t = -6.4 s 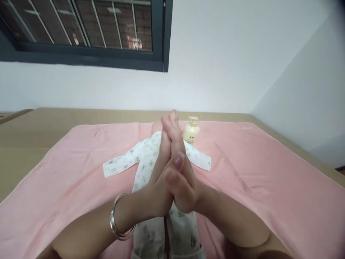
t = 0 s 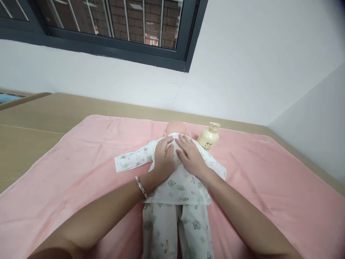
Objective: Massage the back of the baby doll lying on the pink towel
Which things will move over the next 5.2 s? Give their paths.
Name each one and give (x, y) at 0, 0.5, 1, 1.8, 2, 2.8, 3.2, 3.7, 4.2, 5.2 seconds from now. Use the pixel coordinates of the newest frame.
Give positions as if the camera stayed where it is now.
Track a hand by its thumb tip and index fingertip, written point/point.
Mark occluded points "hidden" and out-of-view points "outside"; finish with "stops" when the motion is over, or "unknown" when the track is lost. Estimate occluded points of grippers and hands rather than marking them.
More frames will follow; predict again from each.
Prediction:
right hand: (177, 151)/(174, 140) (178, 148)/(178, 138) (179, 144)/(180, 142) (176, 161)/(171, 141) (179, 149)/(176, 137) (178, 156)/(178, 143) (179, 143)/(183, 135) (180, 149)/(182, 142) (181, 149)/(184, 149) (180, 144)/(184, 144)

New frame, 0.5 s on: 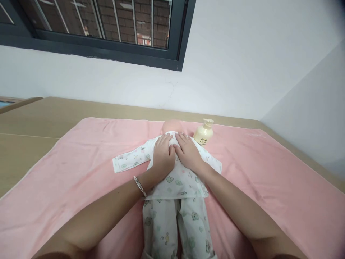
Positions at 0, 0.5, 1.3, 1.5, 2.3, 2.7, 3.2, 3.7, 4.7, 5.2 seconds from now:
left hand: (170, 146)/(172, 136) (168, 140)/(169, 141) (172, 146)/(171, 136) (171, 146)/(171, 138) (168, 140)/(167, 138) (168, 140)/(167, 138) (168, 140)/(168, 139) (170, 141)/(166, 138) (169, 142)/(168, 141) (169, 143)/(169, 144)
right hand: (175, 146)/(174, 136) (175, 142)/(176, 140) (173, 159)/(167, 140) (175, 146)/(171, 135) (175, 154)/(174, 141) (174, 141)/(178, 133) (176, 146)/(178, 139) (177, 146)/(180, 146) (175, 142)/(180, 142) (175, 149)/(178, 144)

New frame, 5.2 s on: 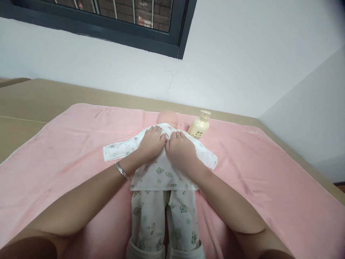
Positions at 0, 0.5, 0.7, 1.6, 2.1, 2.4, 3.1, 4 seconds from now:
left hand: (163, 134)/(163, 135) (164, 134)/(163, 133) (164, 133)/(162, 134) (163, 133)/(161, 139) (163, 135)/(161, 138) (165, 132)/(164, 133) (164, 135)/(162, 134) (165, 141)/(165, 137)
right hand: (168, 140)/(172, 136) (169, 136)/(172, 131) (171, 139)/(171, 138) (170, 138)/(173, 137) (170, 133)/(170, 131) (170, 132)/(170, 130) (169, 139)/(173, 140) unknown

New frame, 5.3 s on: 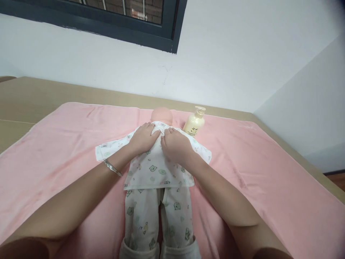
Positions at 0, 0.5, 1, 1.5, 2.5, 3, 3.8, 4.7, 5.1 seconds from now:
left hand: (158, 131)/(157, 132) (158, 130)/(158, 132) (160, 137)/(159, 134) (158, 135)/(159, 131) (159, 139)/(157, 136) (159, 134)/(156, 135) (159, 133)/(156, 135) (158, 132)/(157, 137) (156, 132)/(157, 135)

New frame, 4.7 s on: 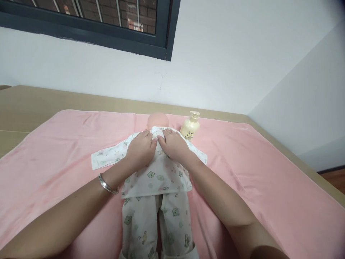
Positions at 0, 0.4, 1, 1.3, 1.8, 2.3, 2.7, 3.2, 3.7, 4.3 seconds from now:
left hand: (155, 138)/(154, 143) (153, 137)/(154, 141) (154, 140)/(152, 134) (152, 137)/(152, 134) (153, 140)/(154, 136) (154, 142)/(156, 145) (153, 138)/(154, 135) (154, 139)/(155, 137) (155, 140)/(155, 135) (155, 139)/(155, 133)
right hand: (160, 136)/(162, 136) (159, 139)/(163, 140) (159, 137)/(163, 133) (157, 142)/(161, 138) (160, 137)/(162, 136) (159, 137)/(162, 136) (159, 144)/(161, 141) (160, 138)/(164, 133) stops

